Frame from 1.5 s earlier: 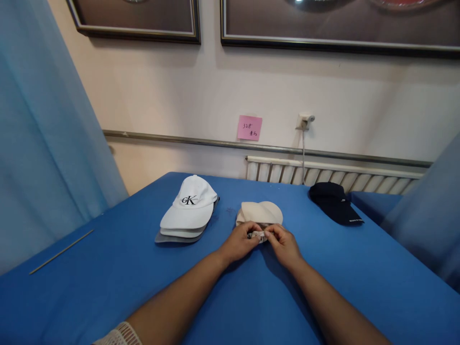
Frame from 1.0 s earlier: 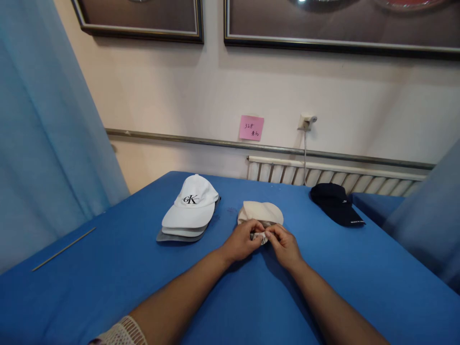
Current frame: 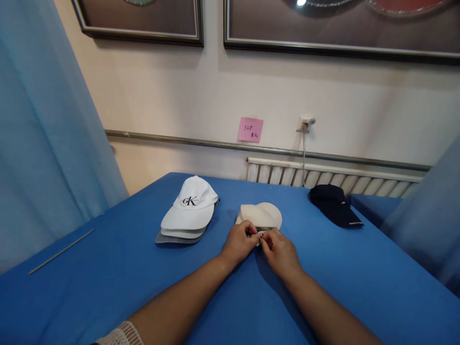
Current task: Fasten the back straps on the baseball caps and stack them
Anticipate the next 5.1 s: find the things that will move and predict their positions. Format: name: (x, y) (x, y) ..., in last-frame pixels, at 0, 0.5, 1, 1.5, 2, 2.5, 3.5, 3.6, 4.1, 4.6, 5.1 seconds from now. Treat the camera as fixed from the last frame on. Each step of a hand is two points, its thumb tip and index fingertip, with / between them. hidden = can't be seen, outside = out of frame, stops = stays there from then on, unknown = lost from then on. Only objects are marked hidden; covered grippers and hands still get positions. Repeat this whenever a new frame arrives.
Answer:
beige baseball cap: (259, 218) (260, 218) (260, 219) (260, 218) (259, 217) (261, 217) (260, 216) (261, 217) (264, 227) stops
left hand: (259, 235)/(256, 236) (259, 236)/(256, 235) (262, 235)/(256, 234) (263, 237)/(260, 232) (255, 233)/(259, 228) (263, 241)/(264, 236) (254, 242)/(260, 240) (255, 242)/(261, 241) (257, 259)/(262, 249) (261, 266)/(262, 261) (256, 256)/(258, 258)
right hand: (264, 239)/(264, 243) (263, 243)/(261, 246) (265, 236)/(266, 243) (269, 236)/(266, 236) (264, 241)/(264, 232) (273, 239)/(266, 232) (278, 235)/(276, 233) (281, 234)/(278, 231) (286, 239)/(277, 237) (276, 257)/(266, 258) (273, 257)/(266, 258)

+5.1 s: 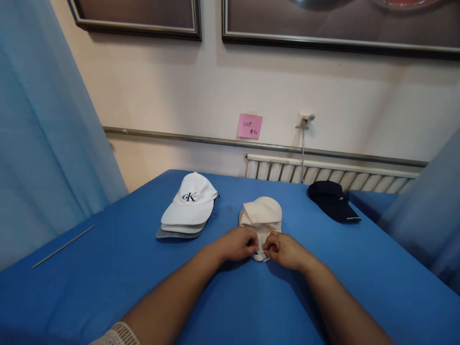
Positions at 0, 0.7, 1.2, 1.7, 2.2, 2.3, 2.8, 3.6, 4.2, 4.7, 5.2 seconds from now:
beige baseball cap: (262, 222) (260, 227) (259, 230) (259, 226) (261, 228) (260, 228) (259, 231) (264, 232) (259, 231) stops
left hand: (254, 250)/(256, 252) (247, 226)/(247, 229) (249, 218)/(248, 229) (242, 209)/(242, 213) (248, 221)/(248, 218) (246, 222)/(248, 220) (252, 219)/(251, 222) (253, 228)/(257, 218) (246, 222)/(249, 222) (240, 220)/(244, 218) (245, 218)/(243, 220)
right hand: (271, 251)/(264, 252) (276, 230)/(277, 232) (273, 227)/(278, 233) (276, 222)/(278, 229) (273, 223)/(275, 229) (274, 224)/(275, 230) (277, 221)/(278, 224) (277, 226)/(278, 228) (274, 227)/(274, 229) (276, 226)/(277, 231) (272, 228)/(273, 234)

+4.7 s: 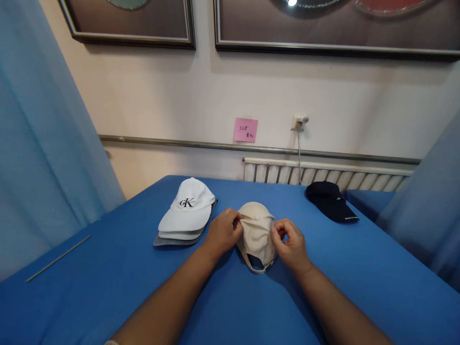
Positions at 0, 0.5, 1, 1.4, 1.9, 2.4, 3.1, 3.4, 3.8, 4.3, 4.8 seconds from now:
beige baseball cap: (256, 235) (255, 235) (256, 234) (256, 233) (256, 233) (252, 234) (250, 235) (250, 237) stops
left hand: (237, 224)/(242, 223) (242, 222)/(241, 224) (243, 243)/(242, 239) (246, 238)/(241, 228) (246, 238)/(244, 236) (226, 242)/(225, 244) (226, 239)/(226, 241) (228, 243)/(227, 245) (234, 240)/(232, 242) (233, 236)/(230, 242) (231, 236)/(230, 240)
right hand: (273, 230)/(275, 235) (270, 232)/(271, 238) (271, 230)/(274, 235) (270, 230)/(273, 237) (271, 229)/(274, 236) (271, 227)/(274, 234) (271, 229)/(273, 236) (269, 230)/(271, 236) (267, 232)/(269, 237) (264, 235)/(266, 240) (264, 236)/(264, 242)

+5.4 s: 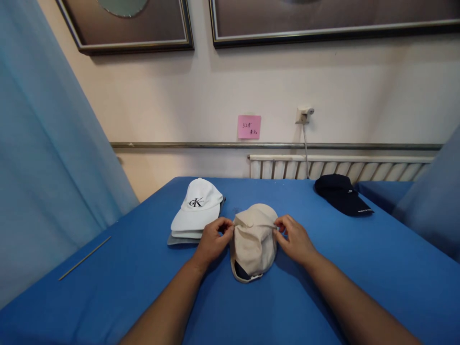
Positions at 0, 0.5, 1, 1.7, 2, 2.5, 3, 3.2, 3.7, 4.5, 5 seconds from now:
left hand: (234, 228)/(234, 230) (231, 227)/(231, 229) (232, 229)/(228, 236) (232, 223)/(231, 230) (223, 219)/(224, 224) (231, 235)/(234, 231) (227, 226)/(228, 228) (220, 219)/(221, 220) (225, 232)/(226, 234) (214, 221)/(217, 216) (225, 242)/(224, 244)
right hand: (276, 231)/(275, 227) (277, 228)/(277, 228) (282, 224)/(283, 226) (280, 228)/(282, 231) (269, 250)/(271, 259) (288, 217)/(290, 228) (282, 221)/(285, 231) (282, 222)/(285, 231) (282, 222)/(286, 232) (290, 225)/(289, 227) (287, 228)/(285, 230)

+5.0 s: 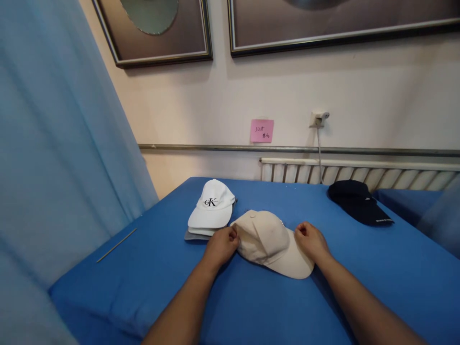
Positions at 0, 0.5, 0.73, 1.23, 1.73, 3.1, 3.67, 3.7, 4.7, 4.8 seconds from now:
beige baseball cap: (268, 242) (266, 243) (265, 240) (264, 238) (278, 220) (426, 257) stops
white CK baseball cap: (213, 204) (213, 204) (213, 204) (213, 204) (213, 204) (213, 204) (213, 204) (213, 204) (233, 187) (252, 190)
left hand: (237, 239)/(237, 241) (233, 249)/(229, 254) (232, 241)/(229, 247) (232, 238)/(230, 243) (244, 236)/(243, 237) (281, 245)/(283, 247) (276, 244)/(278, 245) (274, 242)/(276, 243) (242, 210)/(246, 220) (249, 213)/(251, 225)
right hand: (299, 231)/(296, 233) (298, 232)/(296, 233) (303, 231)/(301, 231) (303, 238)/(306, 248) (316, 229)/(319, 235) outside (295, 229)/(295, 224) (289, 228)/(288, 223) (288, 229)/(286, 227) (304, 221)/(305, 217)

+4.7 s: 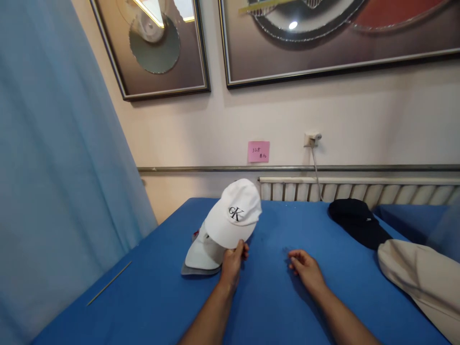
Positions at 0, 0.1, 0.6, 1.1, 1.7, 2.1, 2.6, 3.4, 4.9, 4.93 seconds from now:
white CK baseball cap: (234, 214) (253, 217) (291, 256) (285, 253) (282, 248) (273, 243) (272, 239) (272, 239) (269, 236) (269, 236)
left hand: (244, 239)/(248, 250) (251, 243)/(254, 256) (255, 253)/(248, 260) (254, 238)/(249, 236) (267, 245)/(268, 248) (251, 237)/(250, 230) (280, 270)/(286, 269) (283, 274)/(286, 275) (278, 260)/(281, 255) (278, 259)/(281, 254)
right hand: (292, 258)/(291, 255) (309, 249)/(309, 244) (327, 240)/(326, 237) (312, 246)/(311, 244) (310, 250)/(307, 250) (301, 255)/(299, 256) (299, 266)/(300, 269) (299, 270)/(298, 270) (290, 260)/(289, 258) (290, 259)/(289, 257)

